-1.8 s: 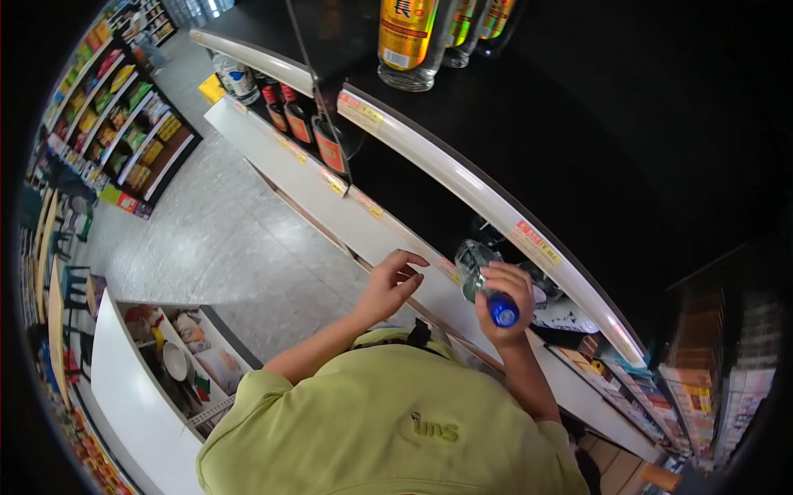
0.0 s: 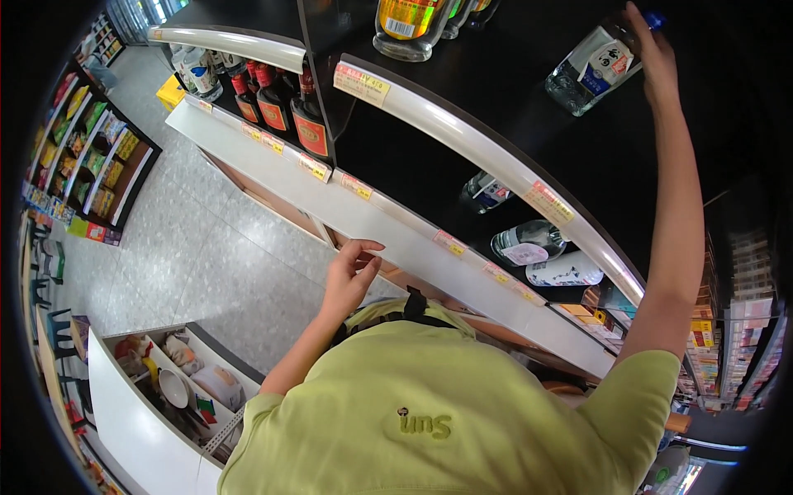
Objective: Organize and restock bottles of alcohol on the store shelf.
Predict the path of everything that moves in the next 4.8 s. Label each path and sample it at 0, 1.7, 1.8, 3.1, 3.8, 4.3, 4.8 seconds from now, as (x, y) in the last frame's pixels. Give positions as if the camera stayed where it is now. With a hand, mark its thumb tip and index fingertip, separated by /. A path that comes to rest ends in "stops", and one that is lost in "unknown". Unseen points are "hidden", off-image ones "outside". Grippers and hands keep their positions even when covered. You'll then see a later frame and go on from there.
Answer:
clear square liquor bottle with blue cap: (488, 192) (464, 210) (463, 211) (604, 85) (593, 80) stops
left hand: (375, 263)/(376, 252) (379, 269)/(382, 260) (379, 269)/(382, 260) (372, 264)/(374, 255) (378, 266)/(380, 256) (383, 266)/(386, 256) (406, 263)/(410, 252)
right hand: (638, 15)/(627, 19) (456, 205)/(464, 200) (455, 211)/(463, 206) (643, 26)/(637, 27) (645, 21)/(636, 21) (669, 279)/(668, 249) (427, 282)/(430, 276)

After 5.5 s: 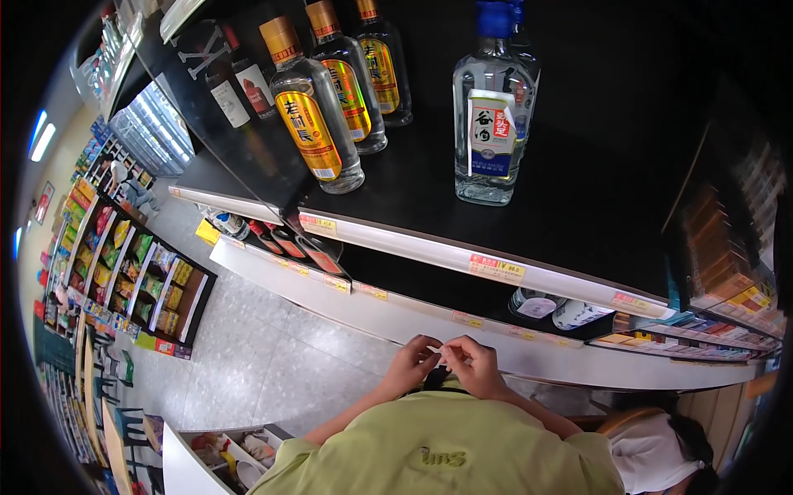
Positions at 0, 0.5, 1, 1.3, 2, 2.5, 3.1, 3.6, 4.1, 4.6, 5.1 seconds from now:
clear liquor bottle with pink label: (535, 303) (535, 303) (535, 303) (535, 303) (535, 303) (535, 303) (539, 297) (536, 297) (527, 343) (636, 354) (618, 150)
left hand: (438, 356)/(439, 347) (440, 357)/(441, 346) (439, 359)/(439, 349) (438, 357)/(439, 349) (433, 352)/(430, 348) (436, 345)/(432, 338) (538, 315)/(528, 261) (538, 317)/(532, 279) (525, 350)/(524, 320) (524, 386)/(522, 346) (462, 357)/(452, 333)
right hand: (443, 352)/(445, 349) (446, 354)/(445, 353) (450, 356)/(447, 357) (453, 355)/(451, 358) (448, 357)/(447, 363) (451, 356)/(452, 355) (506, 375)/(507, 377) (537, 334)/(569, 307) (519, 358)/(544, 326) (714, 379)/(698, 305) (642, 78)/(638, 86)

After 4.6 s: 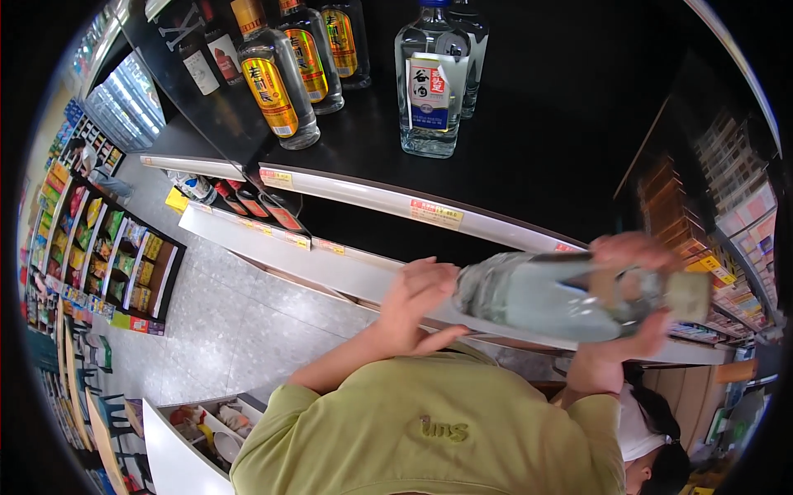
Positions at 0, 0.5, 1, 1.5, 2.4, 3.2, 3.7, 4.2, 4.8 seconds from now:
clear liquor bottle with pink label: (572, 297) (562, 108) (543, 98) (537, 100) stops
white bottle with blue floral pattern: (535, 269) (535, 269) (535, 269) (535, 269) (525, 273) (526, 287) (560, 334) (637, 228) (617, 147)
left hand: (466, 329)/(457, 285) (408, 301)/(397, 276) (391, 300)/(380, 276) (405, 300)/(400, 276) (445, 307)/(449, 284) (448, 315)/(452, 292) (457, 324)/(463, 299) (446, 325)/(450, 302) (430, 312)/(430, 289)
right hand: (658, 326)/(635, 250) (586, 44)/(587, 52) (544, 33)/(554, 40) (586, 57)/(598, 47) (543, 257)/(557, 250) (523, 280)/(530, 279) (613, 356)/(620, 338) (702, 227)/(706, 212) (643, 66)/(644, 84)

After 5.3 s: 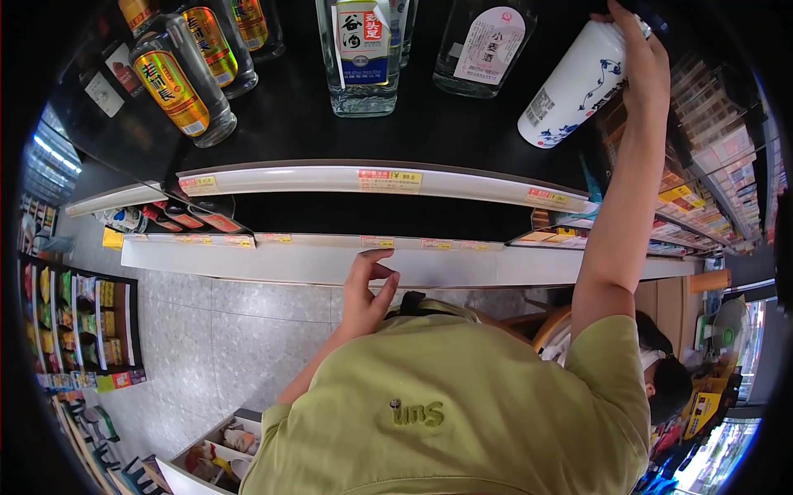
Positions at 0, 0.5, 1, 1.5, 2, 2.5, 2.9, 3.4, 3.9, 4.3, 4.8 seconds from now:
left hand: (395, 278)/(389, 255) (398, 278)/(392, 257) (402, 278)/(397, 257) (411, 281)/(406, 259) (435, 280)/(431, 255) (447, 288)/(441, 265) (448, 298)/(440, 278) (397, 316)/(389, 297) (368, 323)/(362, 304) (322, 318)/(315, 305) (314, 319)/(308, 304)
right hand: (615, 2)/(605, 19) (617, 1)/(614, 13) (606, 45)/(640, 45) (588, 198)/(602, 182) (567, 210)/(563, 206) (561, 196)/(547, 193) (563, 196)/(551, 194) (558, 182)/(548, 187) (568, 173)/(551, 185) (578, 166)/(555, 182) (580, 160)/(559, 180)

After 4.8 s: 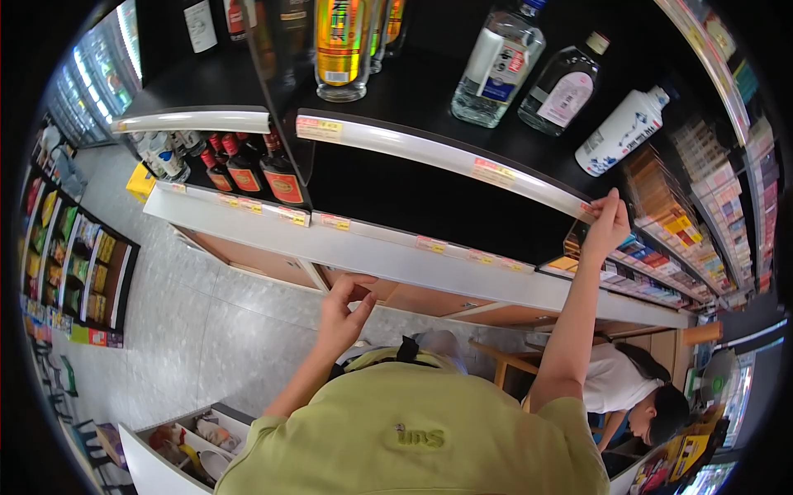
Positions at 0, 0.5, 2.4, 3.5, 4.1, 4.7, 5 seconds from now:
white bottle with blue floral pattern: (622, 131) (622, 131) (553, 259) (536, 233) (537, 231) (544, 226) (544, 226)
left hand: (373, 296)/(372, 280) (379, 295)/(380, 282) (383, 284)/(383, 274) (395, 290)/(396, 280) (398, 295)/(399, 285) (403, 297)/(403, 287) (405, 299)/(407, 290)
right hand: (615, 192)/(597, 206) (618, 191)/(603, 202) (575, 251)/(583, 245) (560, 209)/(567, 207) (563, 207)/(574, 205) (543, 258)/(562, 248) (550, 262)/(563, 251)

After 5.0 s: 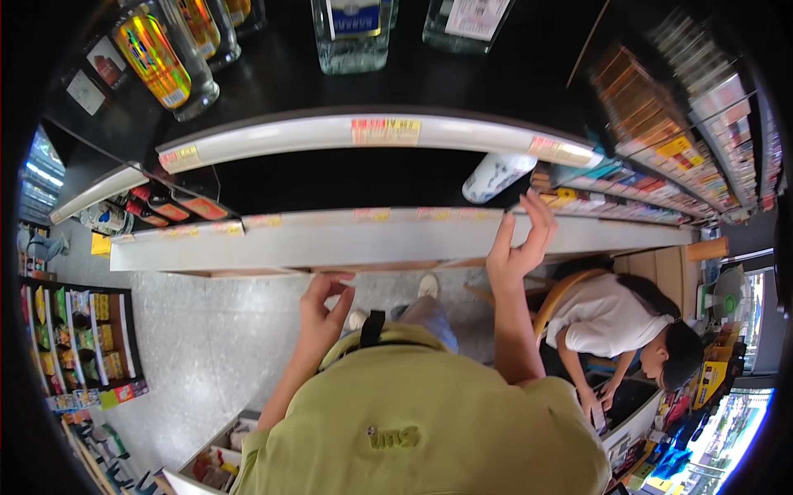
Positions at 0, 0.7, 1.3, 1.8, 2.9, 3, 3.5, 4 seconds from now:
clear liquor bottle with pink label: (468, 20) (468, 20) outside (585, 202) (442, 170) (440, 172) stops
left hand: (349, 291)/(348, 280) (330, 288)/(328, 277) (309, 299)/(304, 287) (321, 284)/(319, 273) (326, 296)/(323, 284) (327, 296)/(324, 284) stops
right hand: (509, 214)/(523, 199) outside outside (762, 302)/(770, 241) (449, 134)/(458, 131) (450, 134)/(458, 132) (450, 127)/(461, 123) (454, 134)/(475, 120)

